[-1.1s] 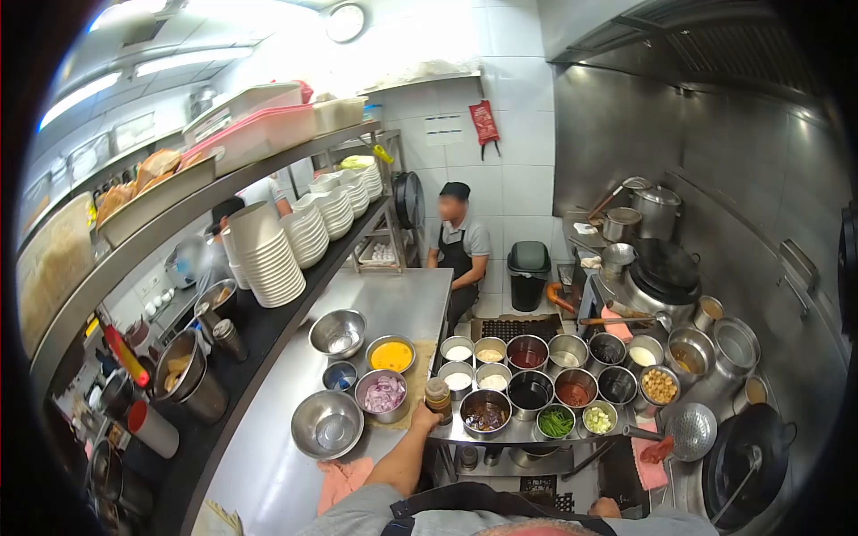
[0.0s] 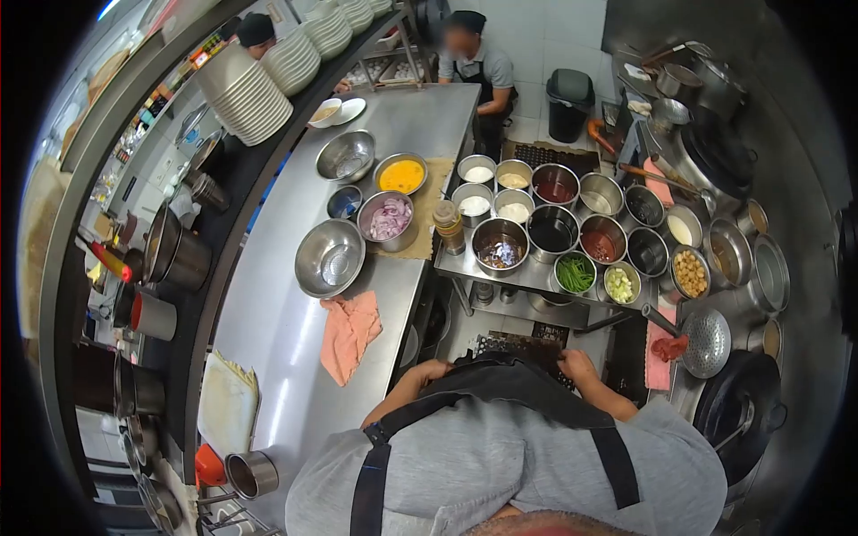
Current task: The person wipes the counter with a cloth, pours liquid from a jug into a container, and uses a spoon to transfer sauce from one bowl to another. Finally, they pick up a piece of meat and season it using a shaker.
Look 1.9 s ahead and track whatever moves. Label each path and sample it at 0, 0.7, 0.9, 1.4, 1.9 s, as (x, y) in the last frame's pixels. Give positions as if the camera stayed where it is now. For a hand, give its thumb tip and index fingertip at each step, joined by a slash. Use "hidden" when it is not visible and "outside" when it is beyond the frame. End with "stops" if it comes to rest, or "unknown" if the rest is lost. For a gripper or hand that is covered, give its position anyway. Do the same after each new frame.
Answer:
left hand: (452, 379)/(456, 373) (480, 361)/(477, 361) (504, 341)/(504, 342) (552, 350)/(544, 346) (540, 359)/(536, 356)
right hand: (561, 362)/(561, 358) (609, 393)/(611, 395) (620, 399)/(621, 404) (595, 416)/(592, 423) (586, 440)/(584, 443)

